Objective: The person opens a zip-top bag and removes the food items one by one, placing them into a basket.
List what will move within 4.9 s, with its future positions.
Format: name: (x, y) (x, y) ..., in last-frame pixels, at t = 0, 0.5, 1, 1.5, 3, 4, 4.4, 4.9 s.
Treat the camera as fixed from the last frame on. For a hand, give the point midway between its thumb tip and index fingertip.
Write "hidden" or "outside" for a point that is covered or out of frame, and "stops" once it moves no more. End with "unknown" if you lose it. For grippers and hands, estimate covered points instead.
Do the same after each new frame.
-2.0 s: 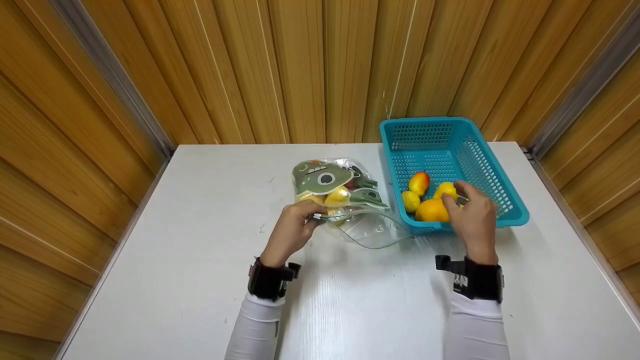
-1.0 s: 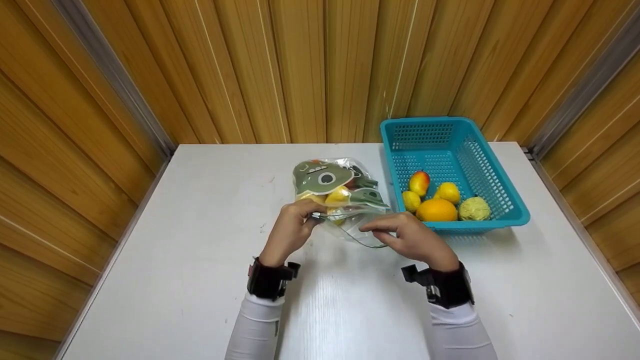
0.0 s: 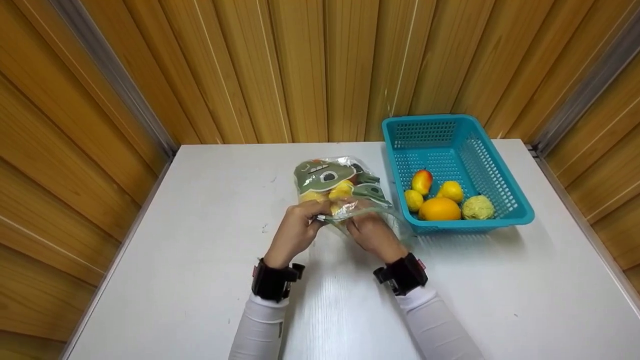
small yellow pear: (341, 192) (341, 195) (344, 201) (351, 206) (371, 232) (425, 191) (440, 186) (438, 189)
right hand: (348, 214) (346, 209) (354, 208) (360, 211) (377, 233) (437, 192) (450, 185) (450, 189)

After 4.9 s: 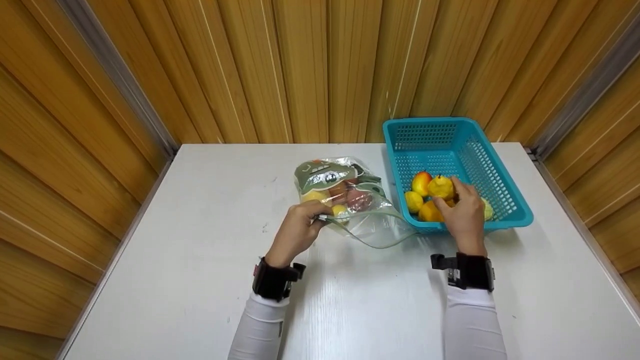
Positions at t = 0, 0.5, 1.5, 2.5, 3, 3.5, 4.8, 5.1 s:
small yellow pear: (441, 188) (420, 154) stops
small yellow pear: (340, 212) (340, 212) (340, 212) (340, 212) (340, 212) hidden hidden (353, 223)
right hand: (450, 190) (448, 196) (405, 208) (353, 226) (347, 218) (348, 216) (352, 221) (354, 216)

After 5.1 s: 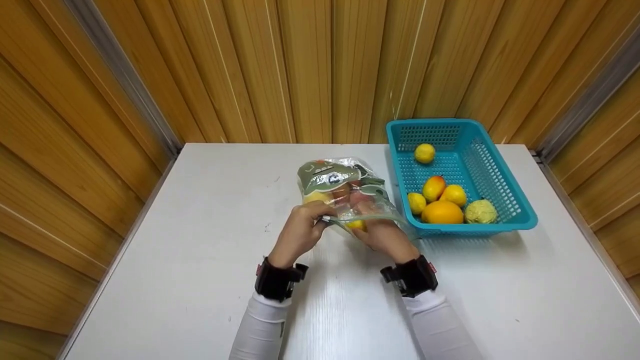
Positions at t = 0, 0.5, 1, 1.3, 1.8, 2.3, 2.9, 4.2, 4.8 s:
small yellow pear: (355, 224) (360, 228) (374, 233) (384, 233) (408, 211) (427, 190) (421, 203) stops
right hand: (356, 217) (364, 228) (376, 236) (385, 234) (413, 212) (432, 188) (435, 194) (389, 225) (370, 238)

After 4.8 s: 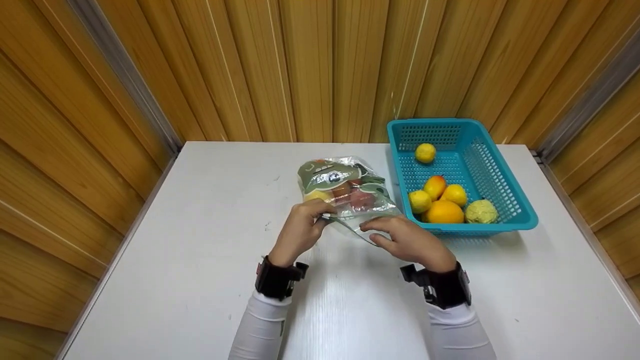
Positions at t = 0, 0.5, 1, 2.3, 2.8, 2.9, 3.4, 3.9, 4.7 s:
red apple: (362, 199) (362, 199) (362, 199) (357, 203) (360, 209) (360, 210) (363, 217) (367, 228) (380, 235)
right hand: (370, 237) (364, 231) (368, 218) (364, 213) unknown

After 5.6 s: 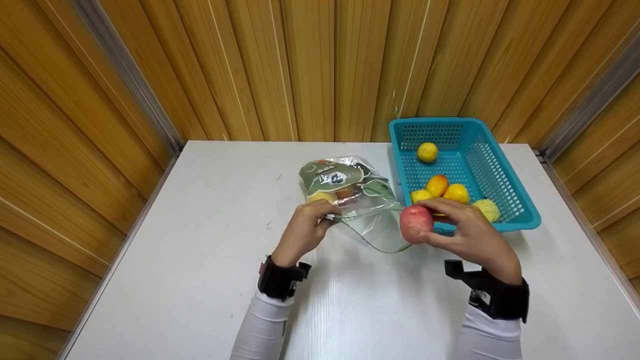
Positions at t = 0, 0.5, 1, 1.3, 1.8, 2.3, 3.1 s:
red apple: (416, 223) (434, 210) (430, 208) (427, 203) (423, 200) (423, 193) (423, 193)
right hand: (422, 222) (442, 207) (438, 208) (436, 201) (434, 196) (442, 192) (381, 239)

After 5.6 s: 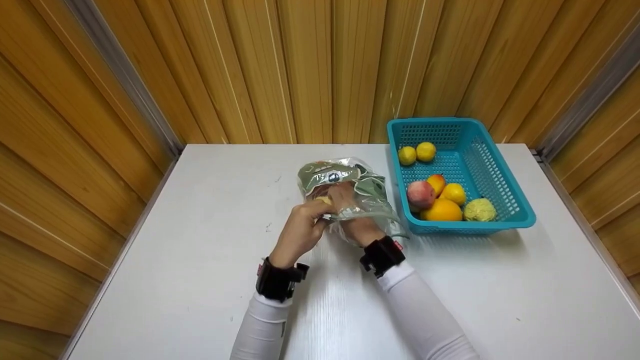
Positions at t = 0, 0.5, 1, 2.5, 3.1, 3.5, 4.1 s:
large pale yellow peach: hidden hidden hidden (375, 227) (389, 231) (401, 229) (440, 213)

